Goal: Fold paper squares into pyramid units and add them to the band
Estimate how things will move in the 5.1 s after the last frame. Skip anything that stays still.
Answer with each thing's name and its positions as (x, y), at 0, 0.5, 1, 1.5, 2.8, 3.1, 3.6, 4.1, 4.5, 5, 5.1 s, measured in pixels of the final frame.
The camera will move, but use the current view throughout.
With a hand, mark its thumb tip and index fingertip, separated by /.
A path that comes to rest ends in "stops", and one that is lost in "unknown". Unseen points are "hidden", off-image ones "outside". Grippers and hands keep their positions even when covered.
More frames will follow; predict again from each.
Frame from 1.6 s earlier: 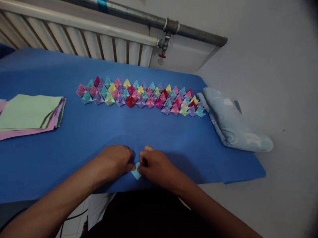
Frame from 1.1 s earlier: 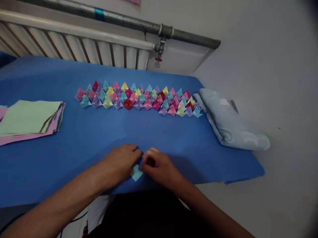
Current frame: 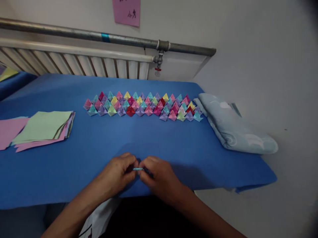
light blue origami unit: (138, 169) (144, 163) (146, 162) (143, 170) (144, 166) stops
left hand: (135, 171)/(136, 171) (142, 165)/(139, 167) (138, 163)/(142, 165) (139, 174)/(143, 170) (140, 163)/(138, 169) (140, 164)/(137, 169) (139, 165)/(132, 164) stops
right hand: (140, 171)/(140, 174) (145, 167)/(151, 175) (151, 162)/(145, 163) (150, 174)/(145, 171) (150, 165)/(150, 170) (146, 166)/(147, 169) (147, 165)/(148, 168) (148, 165)/(148, 168) (148, 165)/(148, 168) (153, 166)/(150, 168) (152, 165)/(151, 169)

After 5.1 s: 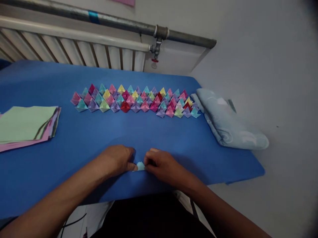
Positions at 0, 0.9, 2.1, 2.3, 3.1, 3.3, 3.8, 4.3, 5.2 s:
light blue origami unit: (140, 167) (140, 167) (140, 171) (143, 176) (129, 121) (129, 121) (129, 119) (128, 120) (128, 125)
left hand: (135, 166)/(128, 162) (132, 166)/(127, 165) (139, 169)/(140, 171) (140, 170)/(140, 175) (126, 117)/(126, 121) (124, 117)/(124, 121) (129, 121)/(126, 119) (124, 121)/(125, 118) (124, 123)/(127, 115)
right hand: (149, 165)/(148, 169) (149, 166)/(148, 168) (145, 168)/(141, 168) (145, 169)/(141, 172) (133, 119)/(131, 121) (136, 119)/(133, 121) (136, 118)/(135, 120) (135, 120)/(134, 122) (132, 123)/(129, 121)

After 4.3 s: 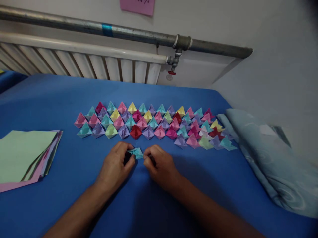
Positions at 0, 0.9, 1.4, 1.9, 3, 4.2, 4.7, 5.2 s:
light blue origami unit: (138, 153) (137, 160) (136, 161) (137, 160) (134, 158) (135, 162) stops
left hand: (133, 154)/(133, 149) (132, 157)/(137, 145) (132, 155)/(135, 156) (132, 154)/(134, 157) (130, 159)/(136, 152) (132, 157)/(135, 157) stops
right hand: (147, 155)/(145, 159) (142, 157)/(138, 155) (141, 154)/(141, 158) (141, 153)/(140, 157) (139, 162)/(137, 151) (141, 159)/(135, 154) (141, 157)/(138, 158) (142, 159)/(138, 154)

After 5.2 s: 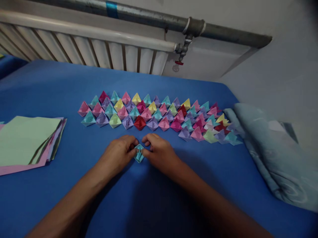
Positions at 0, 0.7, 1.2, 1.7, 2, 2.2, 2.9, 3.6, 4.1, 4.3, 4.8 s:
left hand: (135, 149)/(137, 149) (136, 152)/(138, 150) (137, 148)/(137, 152) (137, 152)/(139, 149) (137, 154)/(139, 149) (136, 155)/(140, 150) (139, 154)/(140, 149) (130, 142)/(133, 141) (133, 149)/(135, 149) (137, 151)/(136, 152) (137, 149)/(136, 152)
right hand: (145, 150)/(142, 144) (144, 152)/(140, 146) (145, 148)/(142, 151) (146, 155)/(140, 145) (145, 155)/(139, 144) (146, 155)/(139, 146) (147, 154)/(142, 146) (158, 145)/(158, 147) (148, 165)/(143, 158) (147, 165)/(143, 160) (147, 163)/(147, 164)

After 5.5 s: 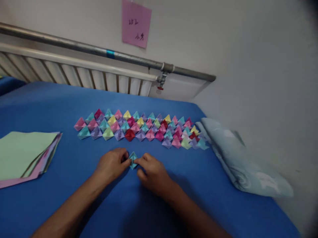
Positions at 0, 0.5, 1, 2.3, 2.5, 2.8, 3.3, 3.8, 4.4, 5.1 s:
light blue origami unit: (133, 160) (134, 158) (157, 143) stops
left hand: (129, 158)/(127, 160) (128, 155)/(126, 158) (126, 155)/(125, 158) (125, 153)/(121, 157) (126, 154)/(121, 158) (125, 154)/(121, 158) (126, 153)/(120, 158) (123, 148)/(122, 153) (125, 165)/(122, 160) unknown
right hand: (141, 169)/(132, 163) (138, 166)/(137, 169) (161, 148)/(158, 150) (152, 162)/(152, 165) (174, 151)/(173, 149) (171, 147)/(169, 143) (170, 145)/(169, 143) (173, 175)/(172, 180) (175, 189)/(172, 193) (174, 208)/(167, 201)

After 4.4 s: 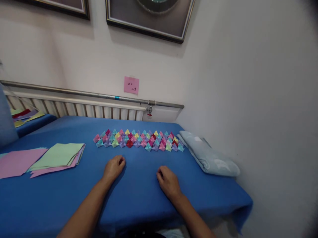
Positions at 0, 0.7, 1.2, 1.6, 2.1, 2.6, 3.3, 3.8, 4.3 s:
left hand: (127, 161)/(125, 159) outside/(187, 226) unknown
right hand: (160, 172)/(158, 175) (160, 185)/(156, 182) (157, 185)/(155, 181) stops

